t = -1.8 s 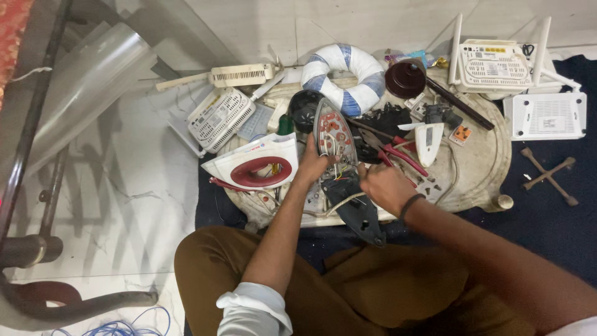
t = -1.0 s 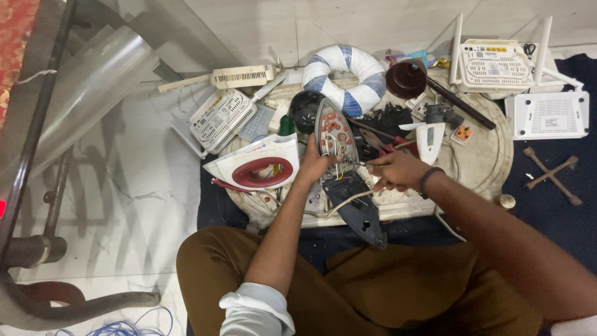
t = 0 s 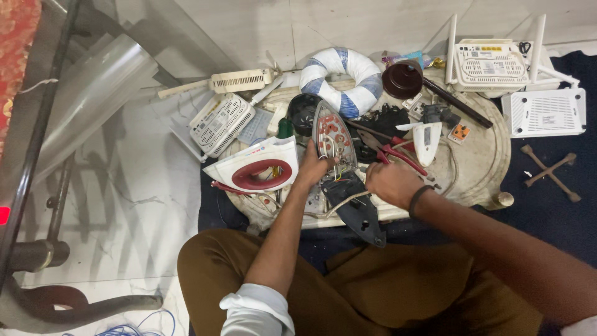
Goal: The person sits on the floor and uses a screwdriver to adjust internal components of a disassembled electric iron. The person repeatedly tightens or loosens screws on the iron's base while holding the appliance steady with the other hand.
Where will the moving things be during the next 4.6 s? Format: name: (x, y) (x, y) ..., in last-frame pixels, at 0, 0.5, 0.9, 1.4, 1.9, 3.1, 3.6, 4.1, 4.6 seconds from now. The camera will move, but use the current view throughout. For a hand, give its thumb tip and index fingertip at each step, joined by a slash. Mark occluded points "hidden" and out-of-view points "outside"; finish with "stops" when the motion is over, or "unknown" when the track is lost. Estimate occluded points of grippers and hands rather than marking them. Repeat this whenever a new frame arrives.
right hand: (380, 178)/(383, 173) (365, 177)/(361, 180) (373, 179)/(375, 180) (356, 181)/(363, 182) (370, 186)/(373, 181) (369, 179)/(374, 176) (364, 177)/(359, 169) (364, 175)/(376, 180) (367, 184)/(374, 182)

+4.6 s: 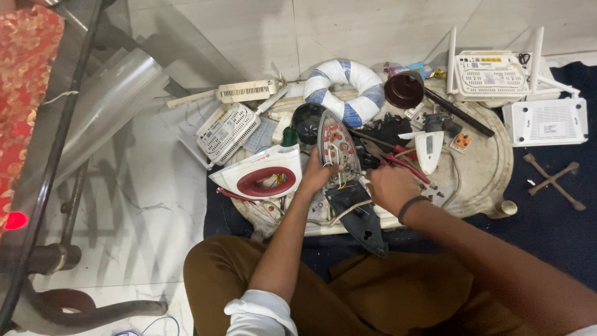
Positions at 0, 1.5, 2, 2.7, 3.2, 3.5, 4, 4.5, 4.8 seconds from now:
right hand: (371, 187)/(378, 185) (373, 184)/(384, 185) (372, 177)/(372, 191) (368, 182)/(376, 184) (373, 175)/(374, 189) (373, 182)/(383, 187) (370, 186)/(379, 186) (370, 180)/(372, 197) (374, 187)/(377, 189)

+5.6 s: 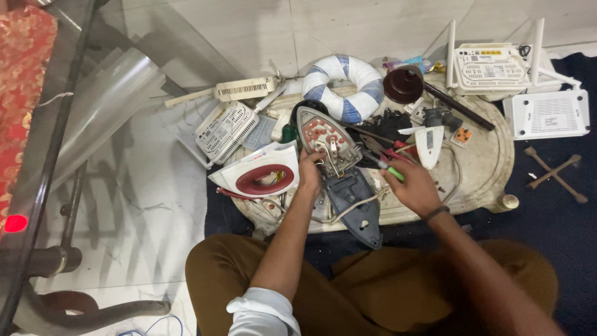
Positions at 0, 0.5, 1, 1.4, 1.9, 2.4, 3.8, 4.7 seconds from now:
iron soleplate with exposed wiring: (328, 140) (326, 153) (336, 161) (339, 164) (336, 161) (335, 149) (340, 140) (335, 138)
green-handled screwdriver: (388, 168) (382, 169) (375, 171) (376, 171) (376, 170) (378, 165) (352, 191) (348, 198)
dark grey plastic iron cover: (355, 208) (355, 208) (355, 208) (355, 208) (355, 208) (355, 208) (358, 212) (350, 196)
left hand: (322, 155)/(319, 140) (316, 165)/(317, 146) (320, 170)/(322, 157) (321, 171)/(329, 152) (323, 171)/(328, 153) (323, 164)/(324, 149) (331, 151)/(328, 130) (331, 147)/(323, 124)
right hand: (381, 173)/(386, 166) (378, 176)/(384, 170) (368, 179)/(378, 171) (368, 179)/(379, 171) (369, 178)/(379, 173) (373, 174)/(382, 164) (359, 199)/(355, 189) (349, 226)/(348, 194)

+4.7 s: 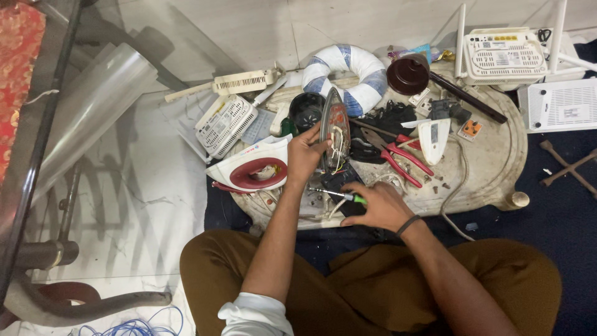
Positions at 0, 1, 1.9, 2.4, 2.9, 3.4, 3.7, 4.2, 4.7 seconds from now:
green-handled screwdriver: (347, 196) (367, 177) (377, 163) (369, 167) (369, 169) (375, 165) (374, 166) (358, 183) (378, 171)
dark grey plastic iron cover: (349, 194) (357, 192) (366, 202) (362, 204) (359, 203) (365, 205) (365, 204) (356, 194) (359, 198)
left hand: (331, 143)/(323, 119) (323, 147)/(309, 132) (343, 169)/(344, 167) (345, 165)/(344, 162) (345, 177)/(338, 169) (345, 170)/(343, 169) (345, 167)/(344, 163) (341, 160)/(339, 159) (338, 163)/(336, 161)
right hand: (346, 225)/(347, 192) (362, 186)/(357, 178) (368, 169)/(362, 169) (363, 172)/(362, 169) (365, 177)/(364, 170) (367, 170)/(364, 168) (367, 170)/(366, 168) (348, 200)/(361, 183) (376, 176)/(378, 166)

